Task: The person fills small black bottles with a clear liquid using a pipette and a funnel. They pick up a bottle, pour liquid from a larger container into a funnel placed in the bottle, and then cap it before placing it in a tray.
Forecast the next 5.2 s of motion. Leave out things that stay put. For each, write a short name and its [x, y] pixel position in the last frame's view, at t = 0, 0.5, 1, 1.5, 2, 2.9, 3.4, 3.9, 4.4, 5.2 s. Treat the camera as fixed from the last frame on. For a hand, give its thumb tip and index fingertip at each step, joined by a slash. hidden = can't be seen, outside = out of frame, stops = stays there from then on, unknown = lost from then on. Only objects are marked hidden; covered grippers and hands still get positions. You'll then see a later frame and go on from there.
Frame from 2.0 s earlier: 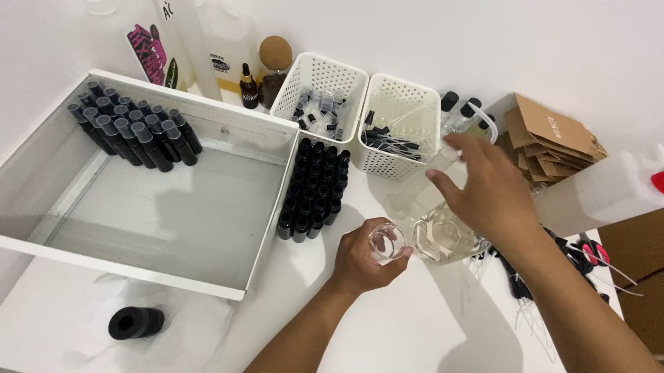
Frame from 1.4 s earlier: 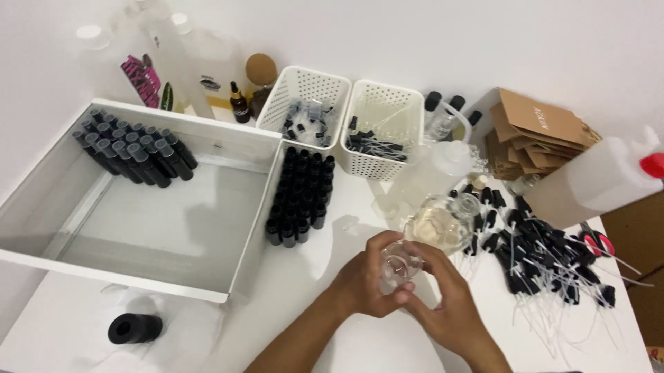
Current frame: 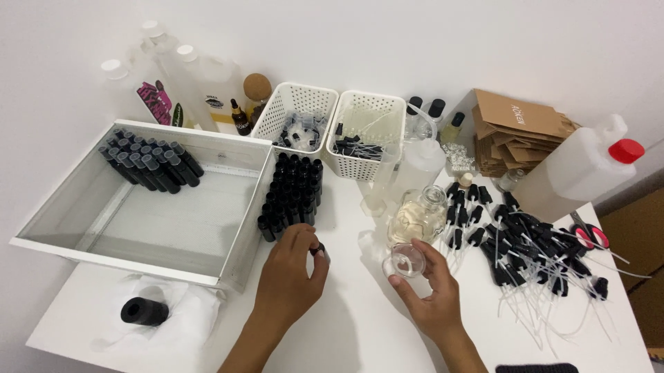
small glass beaker: [405, 262] [391, 266] [403, 265] [390, 254] [391, 253] [384, 252] [382, 252] stops
small black bottle: [316, 250] [333, 243] [348, 242] [357, 257] [359, 258] [357, 257] stops
left hand: [318, 254]/[315, 250] [345, 251]/[338, 235] [345, 242]/[360, 230] [349, 263]/[355, 245] [353, 263]/[356, 243] [349, 262]/[353, 241] stops
right hand: [394, 279]/[415, 242] [382, 285]/[397, 247] [399, 282]/[413, 244] [392, 271]/[391, 232] [397, 268]/[393, 233] [395, 266]/[380, 231] [395, 264]/[377, 231] [393, 264]/[377, 232] [396, 264]/[375, 229] [396, 263]/[373, 228]

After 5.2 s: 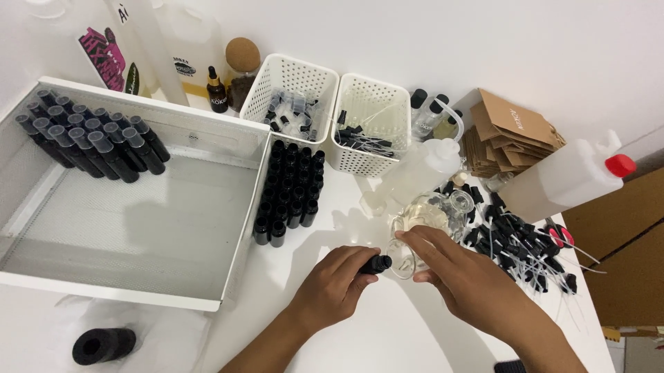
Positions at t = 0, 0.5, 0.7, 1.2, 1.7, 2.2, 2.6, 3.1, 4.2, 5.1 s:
small glass beaker: [406, 259] [402, 258] [402, 258] [400, 258] [399, 256] [398, 256] [398, 256] [397, 256] [395, 256] [402, 241]
right hand: [423, 274]/[401, 236] [421, 272]/[397, 235] [422, 272]/[396, 235] [421, 272]/[398, 235] [421, 271]/[396, 234] [421, 270]/[397, 236] [425, 269]/[396, 236] [425, 267]/[396, 235] [430, 264]/[390, 235] [446, 250]/[385, 233]

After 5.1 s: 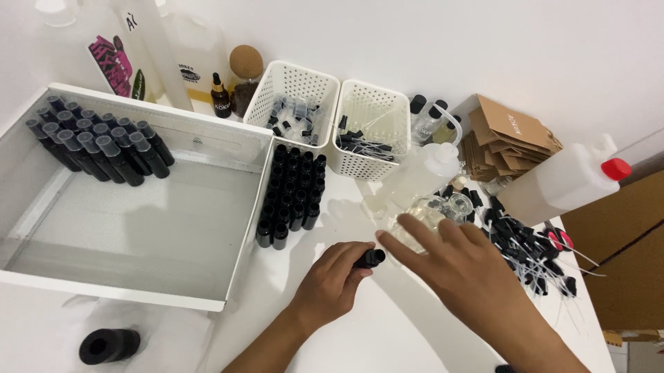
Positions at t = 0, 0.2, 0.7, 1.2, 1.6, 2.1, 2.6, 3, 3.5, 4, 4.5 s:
small glass beaker: [403, 242] [419, 239] [394, 301] [389, 303] stops
black spray pump with dip tube: hidden hidden [475, 238] [475, 238] [473, 238] [607, 254] [493, 245] [410, 260] [392, 264] [379, 271] [387, 260]
left hand: [365, 267]/[371, 246] [362, 266]/[363, 242] [364, 264]/[360, 240] [362, 266]/[360, 242] [366, 268]/[362, 245] [371, 269]/[367, 247] [375, 272]/[370, 250] [369, 274]/[370, 249] [367, 275]/[371, 254] [379, 275]/[377, 257] [373, 274]/[373, 250]
right hand: [446, 252]/[385, 234] [417, 263]/[428, 223] [393, 323]/[403, 288] [487, 254]/[483, 243] [465, 238]/[467, 238] [609, 271]/[621, 238] [494, 257]/[498, 235] [404, 275]/[412, 257] [385, 276]/[391, 259] [381, 257]/[398, 283] [386, 272]/[386, 256]

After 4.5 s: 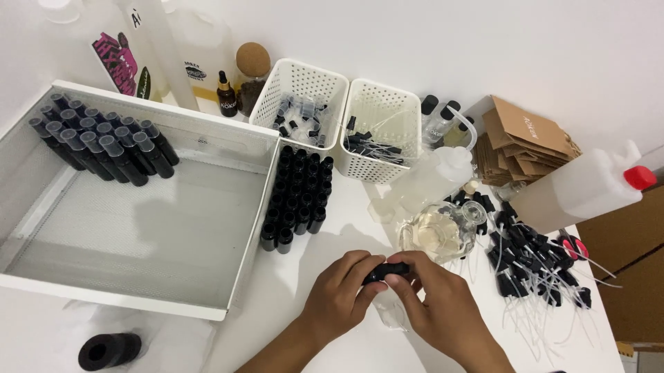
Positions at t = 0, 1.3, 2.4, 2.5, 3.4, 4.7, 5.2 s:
small black bottle: [368, 277] [368, 274] [370, 268] [368, 266] [387, 226] [385, 238] [373, 238]
black spray pump with dip tube: [394, 269] [385, 266] [371, 235] [368, 236] [402, 205] [395, 206] [380, 223]
left hand: [380, 283]/[380, 257] [370, 283]/[381, 257] [366, 275]/[381, 271] [365, 277]/[379, 272] [385, 242]/[377, 216] [274, 122]/[278, 120] [376, 224]/[384, 208]
right hand: [392, 280]/[393, 263] [383, 281]/[372, 245] [376, 247]/[339, 245] [376, 249]/[340, 244] [409, 219]/[387, 207] [387, 219]/[371, 213] [387, 220]/[361, 245]

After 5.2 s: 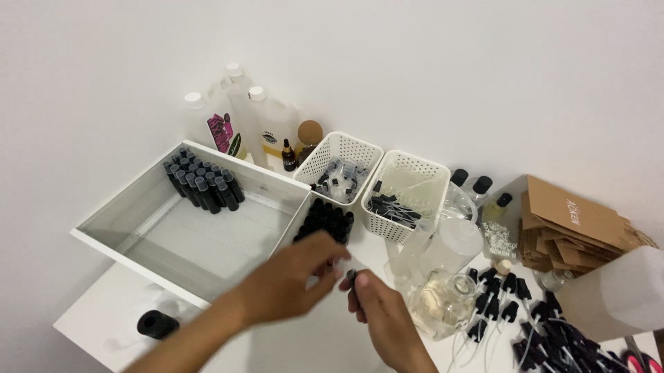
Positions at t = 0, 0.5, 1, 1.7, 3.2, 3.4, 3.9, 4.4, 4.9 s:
small black bottle: [353, 290] [335, 309] [312, 333] [202, 200] [218, 206] stops
small clear plastic cap: [338, 265] [313, 293] [285, 324] [198, 188] [210, 191] stops
clear plastic graduated cylinder: [411, 252] [411, 252] [411, 252] [411, 252] [410, 255] [399, 270] [392, 281] stops
left hand: [338, 273]/[348, 261] [315, 356]/[316, 345] [290, 338]/[287, 322] [211, 195]/[209, 194] [399, 281]/[395, 263] [387, 303]/[380, 288] [383, 310]/[374, 294] [379, 309]/[375, 286] [379, 310]/[374, 292]
right hand: [364, 275]/[342, 294] [318, 335]/[314, 339] [320, 348]/[300, 305] [414, 284]/[384, 280] [553, 297]/[541, 283] [560, 295]/[548, 280] [593, 300]/[593, 289] [533, 302]/[546, 279] [423, 332]/[465, 309]

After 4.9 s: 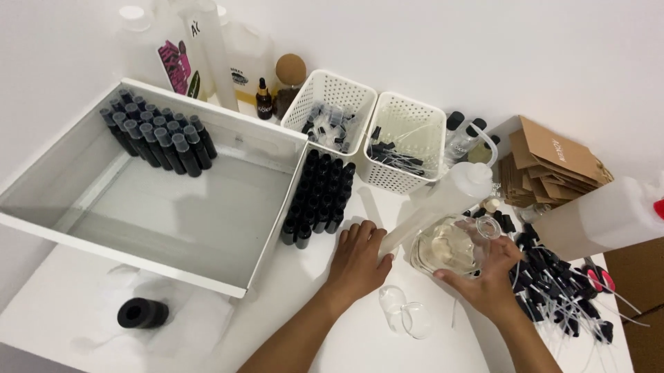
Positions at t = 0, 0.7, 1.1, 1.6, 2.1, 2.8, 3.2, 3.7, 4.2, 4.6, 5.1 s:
faceted glass bottle of pale liquid: [452, 247] [482, 251] [485, 246] [485, 246] [487, 245] [491, 247] stops
left hand: [390, 256]/[383, 240] [389, 256]/[385, 237] [386, 255]/[388, 237] [379, 253]/[388, 240] stops
right hand: [439, 271]/[487, 246] [467, 274]/[509, 224] [472, 276]/[480, 210] [473, 275]/[466, 209] [478, 277]/[468, 208] [483, 274]/[466, 208] [484, 275]/[465, 205] stops

